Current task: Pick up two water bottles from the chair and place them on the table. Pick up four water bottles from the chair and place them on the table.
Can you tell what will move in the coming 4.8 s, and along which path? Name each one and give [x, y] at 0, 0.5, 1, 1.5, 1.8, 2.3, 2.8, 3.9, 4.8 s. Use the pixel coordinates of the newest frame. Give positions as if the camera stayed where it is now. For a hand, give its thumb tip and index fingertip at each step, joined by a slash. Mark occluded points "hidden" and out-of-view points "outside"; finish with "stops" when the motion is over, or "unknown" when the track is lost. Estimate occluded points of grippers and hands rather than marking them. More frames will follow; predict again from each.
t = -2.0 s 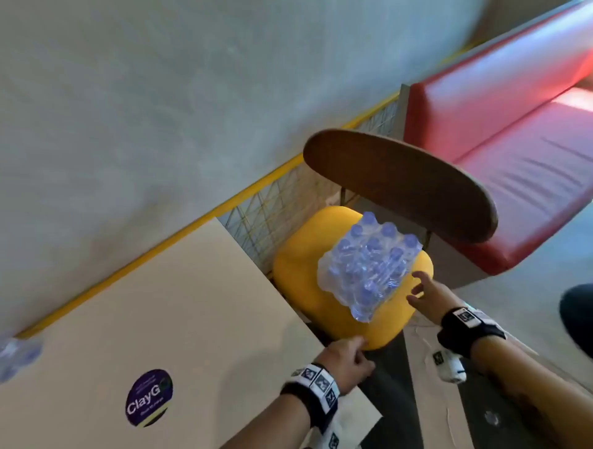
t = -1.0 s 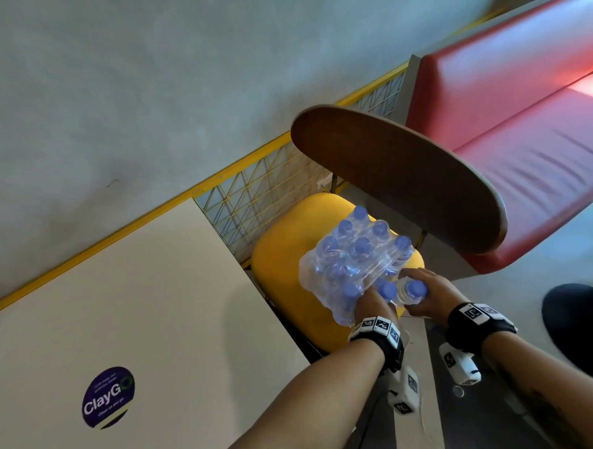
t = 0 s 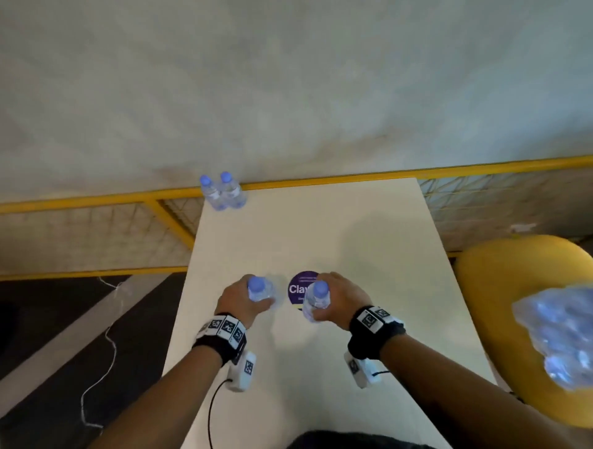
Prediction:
small water bottle with blue cap: [260, 292] [233, 291] [230, 290] stops
small water bottle with blue cap: [316, 300] [251, 288] stops
small water bottle with blue cap: hidden hidden hidden hidden hidden outside outside [244, 334] [227, 316]
small water bottle with blue cap: hidden hidden hidden hidden hidden outside outside [289, 337] [238, 317]
left hand: [278, 303]/[266, 287] [235, 299]/[230, 287] [236, 303]/[218, 275] [497, 402]/[488, 397] outside outside/[587, 360] outside [252, 350]/[238, 340] [228, 329]/[219, 323]
right hand: [310, 315]/[320, 295] [246, 303]/[251, 284] [270, 312]/[279, 283] [509, 376]/[513, 374] outside outside outside [289, 355]/[292, 338] [239, 334]/[246, 317]

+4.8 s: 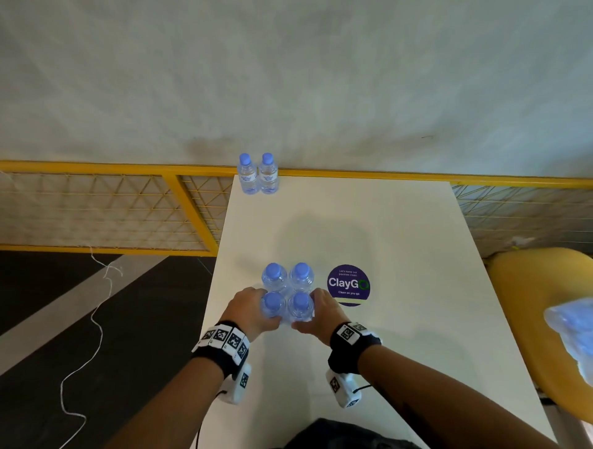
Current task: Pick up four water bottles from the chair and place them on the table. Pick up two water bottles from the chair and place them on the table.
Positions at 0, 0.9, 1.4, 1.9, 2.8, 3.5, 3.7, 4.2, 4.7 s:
small water bottle with blue cap: [300, 307] [317, 313] stops
small water bottle with blue cap: hidden hidden hidden outside [450, 286] [341, 283] [339, 284] [339, 283] hidden
small water bottle with blue cap: hidden hidden hidden outside [518, 342] [337, 314] [336, 313] [328, 313] [332, 320]
left hand: [283, 319]/[271, 313] [516, 378]/[497, 370] outside outside [420, 301]/[405, 287] [330, 299]/[328, 280] [323, 297]/[323, 282] [319, 292]/[325, 280] [365, 285]/[373, 278]
right hand: [295, 325]/[304, 308] [498, 376]/[501, 374] outside outside [524, 361]/[533, 335] [341, 330]/[345, 301] [337, 330]/[345, 285] [323, 330]/[336, 279] [362, 344]/[363, 306]

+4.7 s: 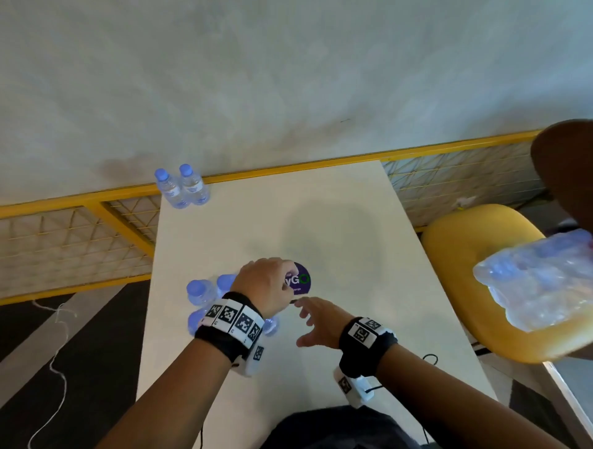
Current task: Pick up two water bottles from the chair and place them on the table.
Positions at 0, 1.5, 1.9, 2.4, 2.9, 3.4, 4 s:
small water bottle with blue cap: hidden [546, 266] outside [468, 316] [295, 289] [286, 289] [286, 285]
small water bottle with blue cap: hidden outside outside [570, 361] [322, 337] [287, 322] [288, 315]
left hand: [285, 285]/[295, 275] [551, 275]/[527, 276] outside/[570, 302] [459, 325]/[435, 308] [302, 299]/[290, 279] [288, 305]/[283, 286] [286, 300]/[274, 288]
right hand: [296, 343]/[297, 303] [563, 274]/[572, 275] outside [509, 363]/[508, 348] [311, 347]/[310, 309] [289, 338]/[299, 303] [288, 331]/[298, 277]

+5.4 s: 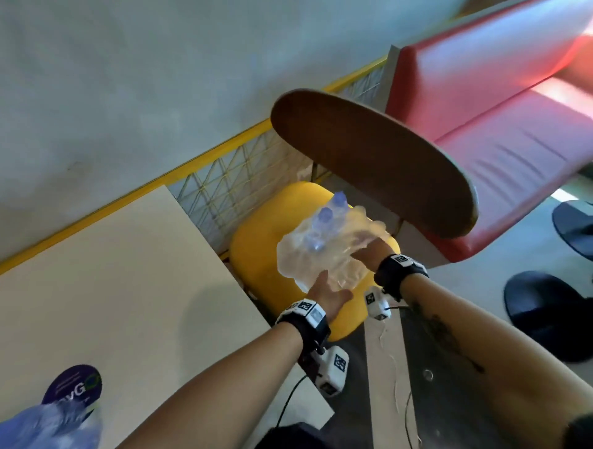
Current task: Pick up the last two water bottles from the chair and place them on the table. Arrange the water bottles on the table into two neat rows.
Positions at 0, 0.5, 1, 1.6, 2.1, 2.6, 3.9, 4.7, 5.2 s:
small water bottle with blue cap: [321, 229] [326, 239] [332, 250] [315, 279] [201, 344] [44, 412] [46, 418] [19, 434] outside
small water bottle with blue cap: [337, 209] [340, 215] [342, 221] [333, 243] [358, 308] [206, 416] [83, 439] hidden hidden

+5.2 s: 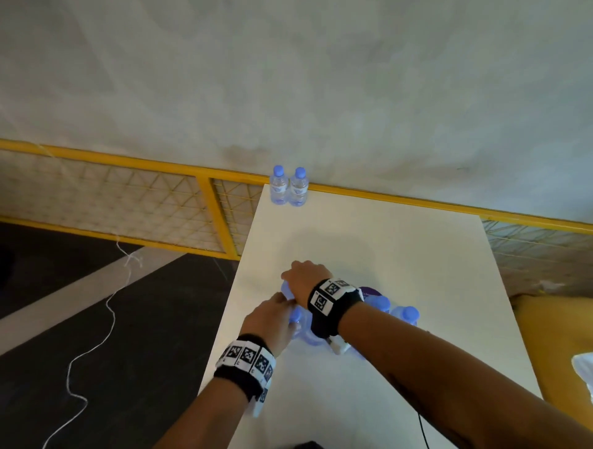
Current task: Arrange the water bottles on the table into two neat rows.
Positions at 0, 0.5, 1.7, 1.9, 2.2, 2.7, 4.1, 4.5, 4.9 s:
small water bottle with blue cap: [290, 292] [295, 252] [293, 206] [293, 205] [293, 203] [298, 202] stops
small water bottle with blue cap: [319, 295] [319, 295] [319, 295] [319, 295] [319, 295] [319, 295] [317, 190] [317, 185] [315, 185]
small water bottle with blue cap: [296, 320] [263, 268] [275, 205] [276, 204] [276, 202] [273, 198] stops
small water bottle with blue cap: [313, 331] [313, 331] [313, 331] [313, 331] [313, 331] [313, 331] [324, 207] [314, 210] [312, 209]
left hand: [295, 320]/[295, 311] [263, 255]/[260, 250] [271, 186]/[276, 184] [271, 186]/[280, 184] [273, 186]/[278, 186] [309, 266]/[313, 256] [319, 180]/[315, 182] stops
right hand: [293, 291]/[288, 283] [299, 241]/[300, 236] [294, 194]/[298, 191] [295, 193]/[300, 190] [297, 193]/[296, 188] [318, 282]/[320, 274] [331, 195]/[331, 196] [319, 193]/[316, 188] [317, 193]/[315, 189]

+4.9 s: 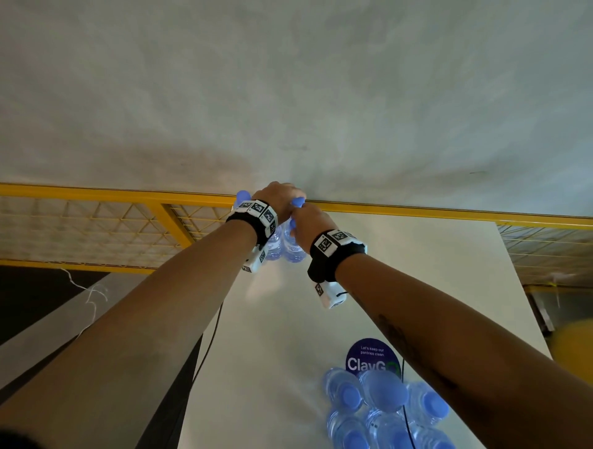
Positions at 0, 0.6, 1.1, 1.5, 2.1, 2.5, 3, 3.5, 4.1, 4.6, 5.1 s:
small water bottle with blue cap: [343, 389] [343, 389] [350, 394] [347, 382] [331, 223] [326, 214] [323, 212] [323, 212] [331, 220] stops
small water bottle with blue cap: [347, 431] [347, 431] [348, 440] [350, 442] [344, 265] [327, 247] [321, 244] [321, 244] [329, 252] [329, 252] hidden
small water bottle with blue cap: [383, 391] [383, 391] [383, 391] [383, 391] [383, 391] [383, 391] [383, 391] [383, 391] [383, 391] [394, 388] [381, 264]
small water bottle with blue cap: [389, 432] [389, 432] [389, 432] [389, 432] [389, 432] [389, 432] [389, 432] [389, 432] [389, 432] [386, 440] [379, 323]
left hand: [293, 208]/[298, 211] [330, 288]/[328, 277] [357, 422]/[360, 395] [342, 390]/[346, 382] [325, 212]/[329, 210] [326, 208]/[324, 211] [322, 209]/[321, 214] [327, 212]/[325, 207] [404, 407]/[394, 377] [399, 402]/[395, 384] [391, 265]/[381, 251]
right hand: [297, 226]/[295, 220] [334, 346]/[340, 323] outside/[352, 433] [362, 440]/[357, 426] [348, 256]/[353, 251] [331, 236]/[337, 238] [320, 231]/[323, 228] [315, 236]/[320, 228] [402, 420]/[401, 411] outside/[408, 439] [388, 312]/[400, 314]

